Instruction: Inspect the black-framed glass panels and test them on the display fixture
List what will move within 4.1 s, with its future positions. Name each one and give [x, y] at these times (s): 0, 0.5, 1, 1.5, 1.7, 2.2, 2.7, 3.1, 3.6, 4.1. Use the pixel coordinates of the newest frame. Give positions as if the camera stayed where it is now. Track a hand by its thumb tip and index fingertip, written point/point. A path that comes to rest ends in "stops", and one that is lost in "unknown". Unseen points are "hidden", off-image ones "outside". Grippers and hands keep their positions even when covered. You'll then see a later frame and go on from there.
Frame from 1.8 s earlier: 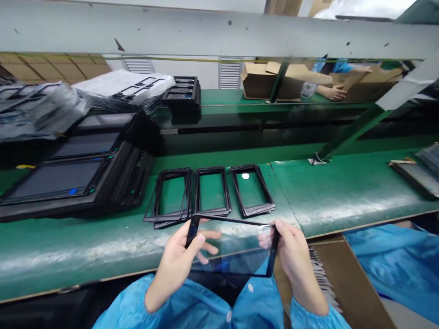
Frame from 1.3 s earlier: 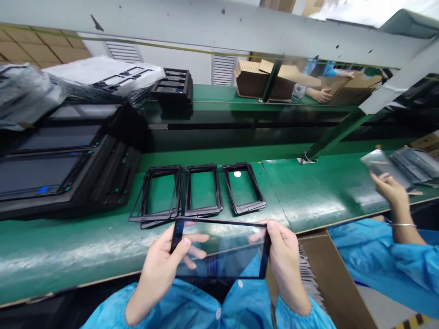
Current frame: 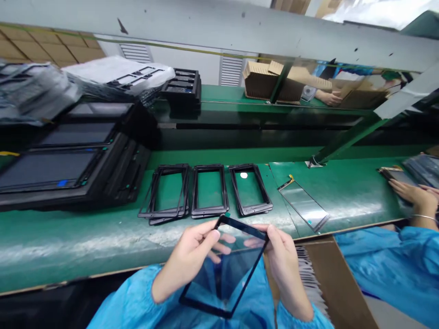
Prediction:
black-framed glass panel: [225, 267] [228, 263] [235, 261] [239, 244] [238, 249] [248, 230] [248, 233] [249, 233] [247, 235] [239, 241]
left hand: [222, 228]/[230, 227] [220, 232]/[226, 231] [227, 231]/[235, 222] [208, 219]/[212, 212] [216, 224]/[219, 204] [229, 236]/[232, 226] [229, 248]/[237, 227] [232, 265]/[236, 223] [233, 262]/[235, 221] [225, 223]/[228, 205]
right hand: [265, 224]/[251, 227] [263, 229]/[249, 240] [270, 223]/[254, 220] [277, 233]/[274, 223] [274, 236]/[272, 228] [257, 227]/[266, 209] [258, 226]/[267, 208] [261, 225]/[271, 206] [258, 228]/[266, 208] [252, 233]/[263, 212]

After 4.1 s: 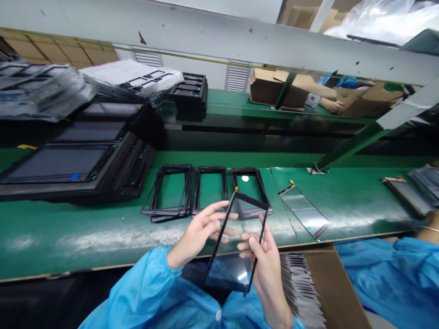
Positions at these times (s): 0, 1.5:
black-framed glass panel: [237, 242] [237, 269]
left hand: [224, 224]/[227, 206] [224, 251]/[235, 240]
right hand: [250, 235]/[262, 215] [240, 281]/[245, 262]

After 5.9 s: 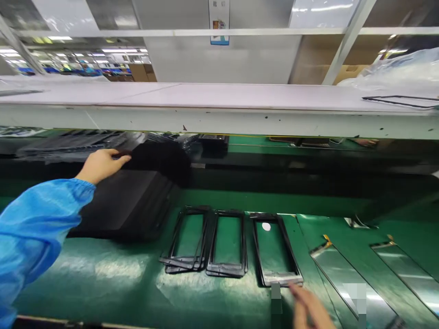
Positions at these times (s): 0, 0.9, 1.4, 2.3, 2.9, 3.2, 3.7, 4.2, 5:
black foam tray: [113, 194] [127, 202] stops
black-framed glass panel: [353, 288] outside outside outside outside outside outside outside outside
black plastic bezel frame: [228, 242] [233, 251] [239, 305] [254, 328] [252, 327] [253, 325] [253, 327] [252, 324] outside
left hand: [135, 151]/[129, 155] [225, 213]/[224, 203] [227, 277]/[234, 254] [227, 287]/[231, 262] [225, 285]/[229, 257] [225, 286]/[228, 258] [225, 286]/[228, 258] [225, 282]/[228, 255] [220, 303]/[228, 282]
right hand: [301, 287]/[298, 273] outside [287, 328]/[288, 292] outside/[288, 292] [269, 328]/[282, 291] outside/[285, 296] outside/[283, 293] outside/[281, 292] [281, 305]/[275, 300]

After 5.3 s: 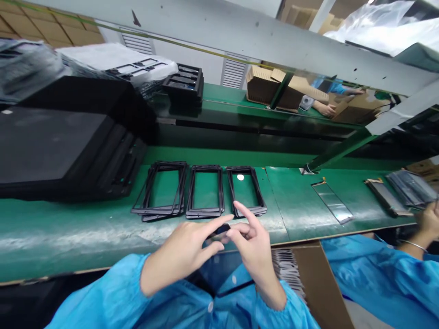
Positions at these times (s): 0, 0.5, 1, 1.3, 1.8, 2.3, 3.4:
black-framed glass panel: [230, 260] [219, 244] [220, 248] [212, 252] [221, 262] [229, 263] [217, 263]
black plastic bezel frame: [230, 260] [219, 244] [220, 248] [212, 252] [221, 262] [229, 263] [217, 263]
left hand: [217, 244]/[230, 219] [202, 220]/[195, 209] [207, 223]/[209, 199] [228, 231]/[235, 231] [215, 220]/[221, 209] [219, 236]/[224, 212] [224, 236]/[233, 230]
right hand: [229, 227]/[232, 204] [261, 224]/[255, 237] [254, 232]/[251, 226] [247, 236]/[244, 230] [257, 221]/[243, 221] [244, 225]/[234, 234] [245, 238]/[240, 227]

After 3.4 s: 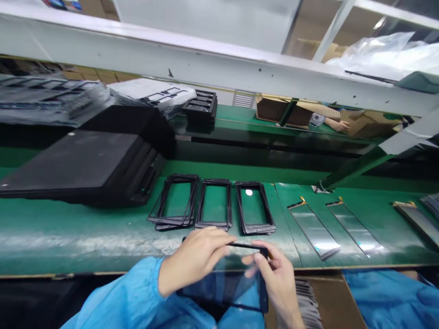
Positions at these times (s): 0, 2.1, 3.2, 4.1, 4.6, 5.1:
black-framed glass panel: [223, 276] [86, 164] stops
black plastic bezel frame: [223, 276] [86, 164] stops
black-framed glass panel: [314, 230] hidden [241, 262] [232, 256] [236, 272] [241, 268]
black plastic bezel frame: [174, 200] [215, 254] [234, 261] [235, 256] [235, 275] [236, 274]
left hand: [231, 250]/[240, 244] [202, 212]/[208, 200] [215, 231]/[217, 212] [213, 228]/[213, 209] [217, 242]/[222, 225] [222, 248]/[229, 229]

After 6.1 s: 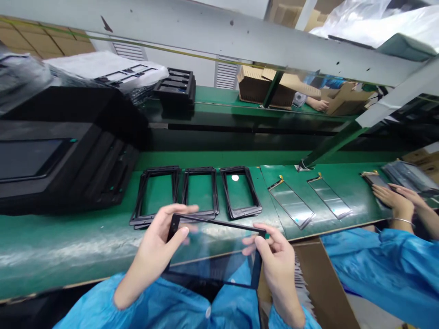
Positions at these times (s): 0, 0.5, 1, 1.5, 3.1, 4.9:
black-framed glass panel: [214, 251] [212, 259] [216, 265] [222, 260] [32, 131] outside
black plastic bezel frame: [214, 251] [212, 259] [216, 265] [222, 260] [32, 131] outside
black plastic bezel frame: [156, 195] [156, 195] [156, 195] [156, 195] [156, 195] [171, 222]
left hand: [190, 223]/[187, 207] [214, 236]/[225, 231] [212, 229]/[217, 223] [217, 251]/[225, 220] outside [154, 192]/[160, 177]
right hand: [255, 232]/[251, 224] [243, 235]/[239, 229] [254, 223]/[239, 226] [230, 236]/[225, 237] [228, 223]/[217, 225] unknown

